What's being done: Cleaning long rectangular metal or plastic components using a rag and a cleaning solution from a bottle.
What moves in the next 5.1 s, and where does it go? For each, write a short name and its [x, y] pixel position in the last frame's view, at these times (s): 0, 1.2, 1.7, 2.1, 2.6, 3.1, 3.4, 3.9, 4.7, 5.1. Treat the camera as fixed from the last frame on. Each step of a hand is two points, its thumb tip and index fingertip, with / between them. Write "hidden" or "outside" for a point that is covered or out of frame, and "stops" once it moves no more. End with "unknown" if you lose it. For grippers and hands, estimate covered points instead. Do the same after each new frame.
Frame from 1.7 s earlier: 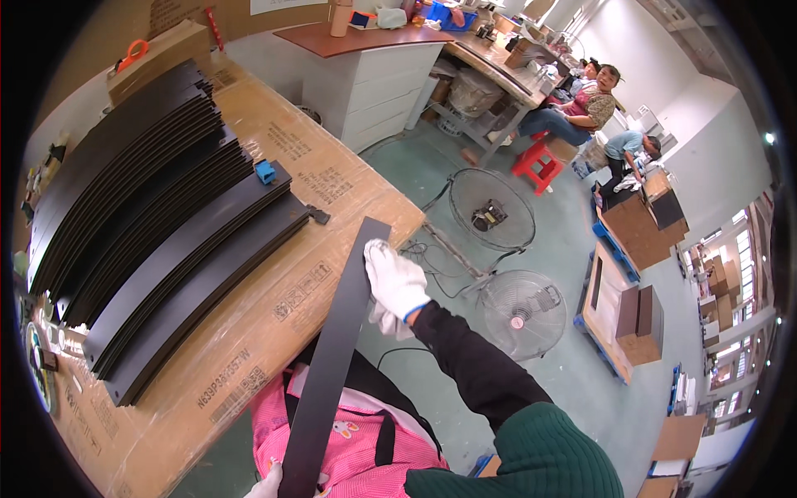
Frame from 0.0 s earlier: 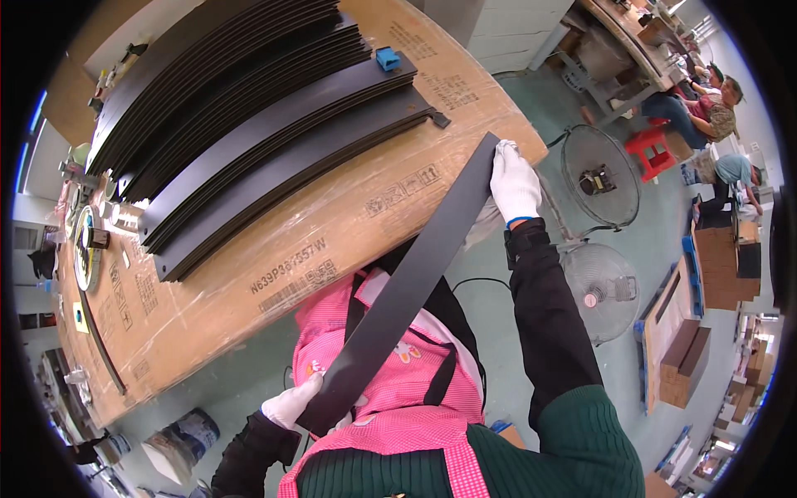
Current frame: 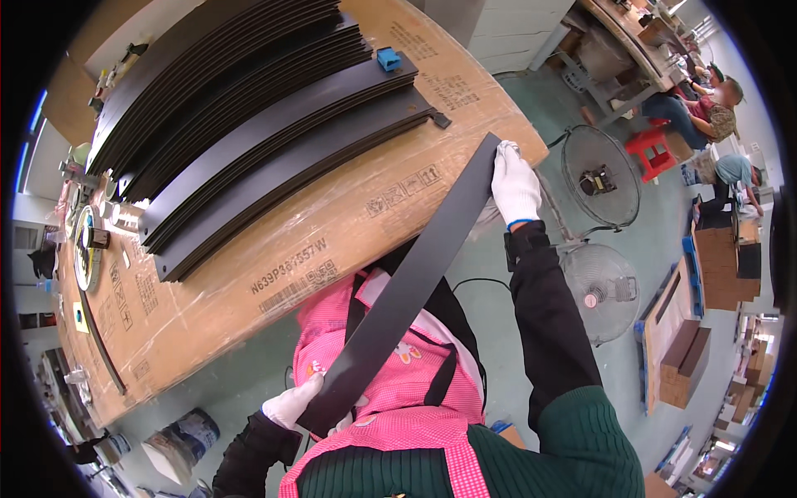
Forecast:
white rag: [488, 217] [488, 210] [479, 246] [471, 264] [482, 241] [465, 165] [455, 271] [452, 282] [449, 303] [462, 288]
left hand: [320, 375]/[356, 394] [316, 372]/[351, 389] [319, 368]/[354, 388] [322, 371]/[357, 391] [322, 369]/[359, 391] [321, 368]/[357, 392] [318, 369]/[355, 394] [312, 375]/[346, 389] [320, 379]/[348, 386] [320, 394]/[341, 392]
right hand: [499, 153]/[503, 148] [498, 155]/[506, 151] [472, 195]/[473, 184] [466, 203]/[466, 193] [469, 181]/[470, 174] [459, 186]/[456, 179] [440, 221]/[443, 207] [446, 239]/[445, 220] [449, 246]/[448, 219] [460, 219]/[467, 196]

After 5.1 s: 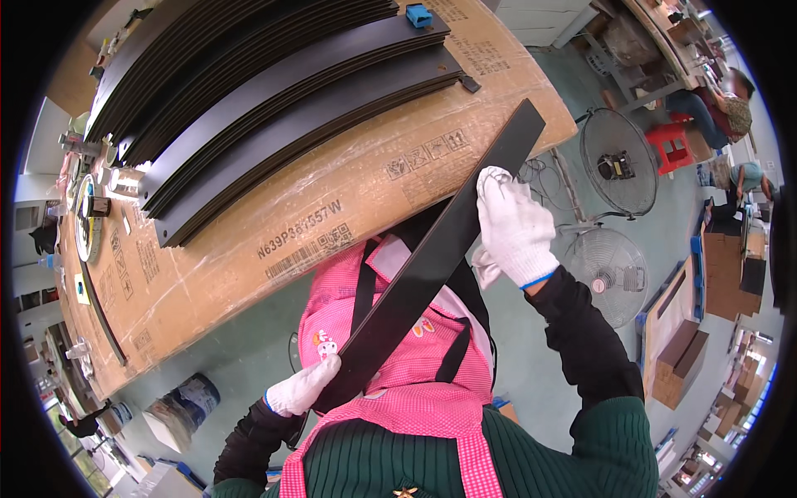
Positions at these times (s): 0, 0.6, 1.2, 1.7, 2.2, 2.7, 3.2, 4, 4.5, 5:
long flat black strip: [430, 266] [424, 258] [411, 251] [388, 220] [331, 206] [358, 186] stops
white rag: [486, 261] [511, 202] [515, 190] [506, 204] [468, 208] [442, 208] [436, 209] [480, 258] [469, 288] [423, 284]
clear plastic bottle with white cap: [123, 182] [123, 182] [123, 182] [123, 182] [123, 182] [120, 182] [103, 249] [365, 248] [384, 244] [343, 252]
left hand: [328, 364]/[349, 361] [321, 333]/[364, 362] [317, 321]/[356, 356] [271, 296]/[303, 317] [173, 227]/[170, 255] [136, 171]/[133, 168] [97, 237]/[102, 231] [378, 267]/[362, 226] [383, 251]/[364, 207] [353, 247]/[337, 211]
right hand: [491, 189]/[499, 166] [501, 151]/[503, 137] [526, 127]/[532, 124] [505, 136]/[507, 130] [460, 146]/[461, 139] [441, 151]/[445, 142] [436, 149]/[445, 141] [521, 215]/[496, 194] [501, 240]/[483, 206] [424, 242]/[411, 209]

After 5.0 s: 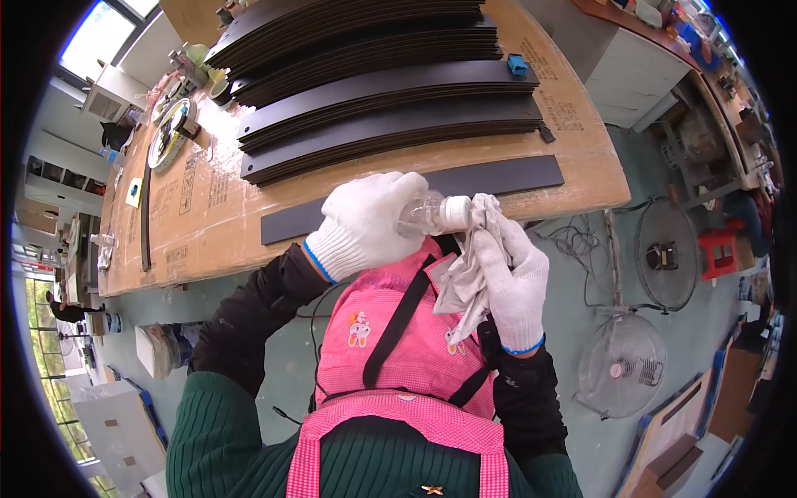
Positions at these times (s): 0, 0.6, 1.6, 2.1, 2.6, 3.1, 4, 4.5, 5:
long flat black strip: [430, 184] [430, 184] [430, 184] [430, 184] [430, 184] [400, 192] [553, 184] [534, 183] [524, 175]
white rag: [468, 274] [451, 255] [502, 178] [521, 178] [511, 181] [553, 219] [608, 227] [578, 237] [536, 227]
clear plastic bottle with white cap: [417, 214] [405, 178] [206, 176] [210, 176] [208, 178] [212, 172] stops
left hand: [418, 229]/[416, 194] [403, 208]/[406, 176] [211, 170]/[203, 167] [219, 174]/[208, 170] [229, 186]/[224, 181] [293, 249]/[276, 209] [438, 229]/[430, 189] [396, 237]/[391, 191] [389, 241]/[387, 198]
right hand: [480, 236]/[477, 210] [470, 214]/[458, 204] [509, 183]/[506, 178] [529, 193]/[522, 176] [521, 197]/[516, 179] [514, 206]/[507, 176] [627, 181]/[630, 179] [605, 191]/[606, 176] [499, 212]/[503, 187]

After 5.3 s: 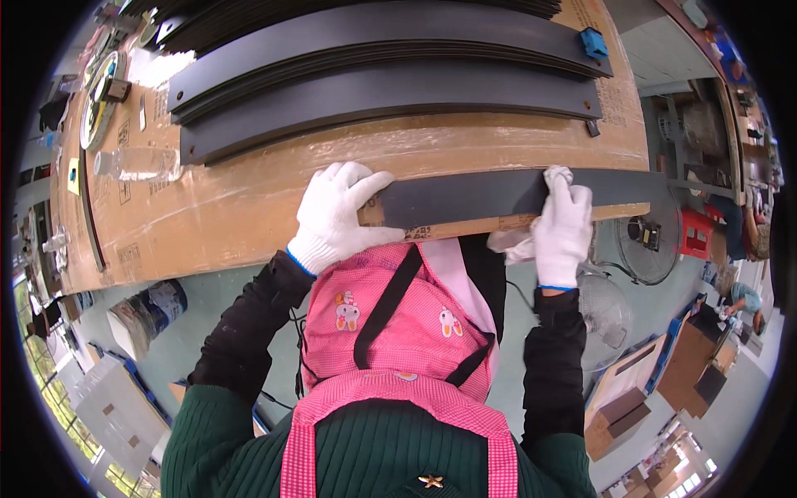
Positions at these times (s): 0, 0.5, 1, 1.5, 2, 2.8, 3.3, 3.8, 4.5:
white rag: [516, 242] [527, 250] [494, 245] [497, 230] [527, 248] [495, 186] [503, 244] [483, 253] [456, 240]
left hand: [389, 234]/[384, 179] [398, 230]/[390, 179] [399, 228]/[391, 179] [393, 228]/[389, 175] [385, 225]/[384, 174] [394, 227]/[389, 176] [399, 227]/[393, 175] [398, 226]/[392, 172] [372, 208]/[358, 151]
right hand: [521, 211]/[526, 175] [461, 244]/[462, 209] [441, 248]/[429, 219] [497, 243]/[489, 211] [526, 207]/[535, 190] [509, 210]/[495, 184] [429, 237]/[406, 209] [477, 219]/[472, 171] [368, 201]/[369, 182]

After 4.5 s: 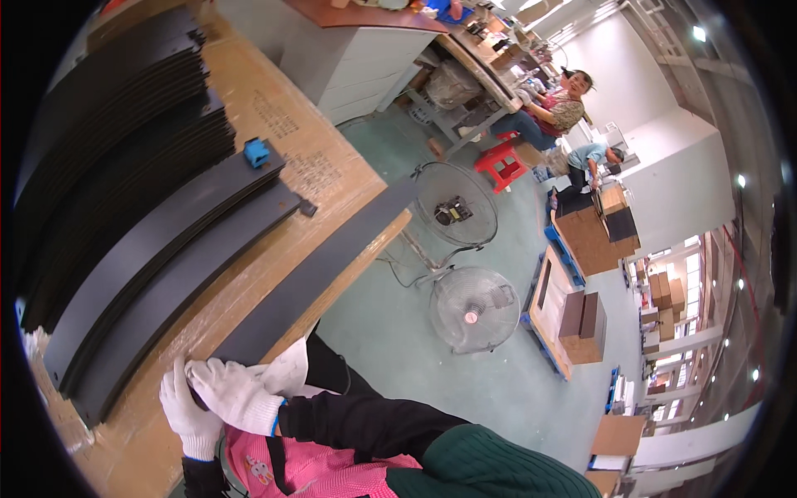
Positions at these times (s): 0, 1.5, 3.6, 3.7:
long flat black strip: [319, 270] [320, 255] [303, 294] [297, 297]
white rag: [284, 370] [352, 294] [301, 368] [299, 364]
left hand: [217, 390]/[176, 357] [214, 400]/[189, 369] [235, 387]/[180, 340] [236, 386]/[181, 337]
right hand: [208, 389]/[199, 374] [293, 277]/[289, 264] [264, 342]/[243, 328] [272, 321]/[253, 301]

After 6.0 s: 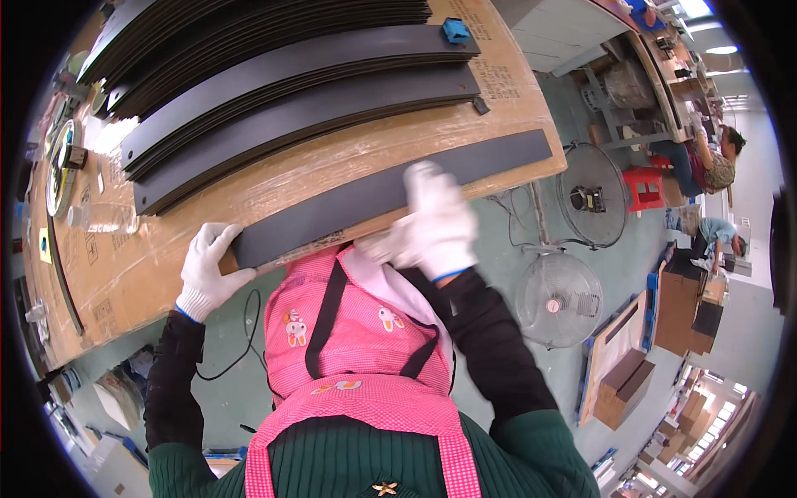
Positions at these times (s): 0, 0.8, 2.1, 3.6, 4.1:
long flat black strip: [398, 188] [409, 186] [415, 184] [408, 183] [400, 186]
white rag: [389, 244] [491, 214] [630, 141] [504, 167] [497, 177]
left hand: [247, 274]/[238, 229] [392, 211]/[359, 153] [394, 203]/[367, 153] [377, 194]/[355, 147] [252, 265]/[227, 207]
right hand: [406, 223]/[423, 172] [529, 145]/[532, 134] [667, 116]/[664, 101] [452, 154]/[462, 132] [477, 155]/[493, 128]

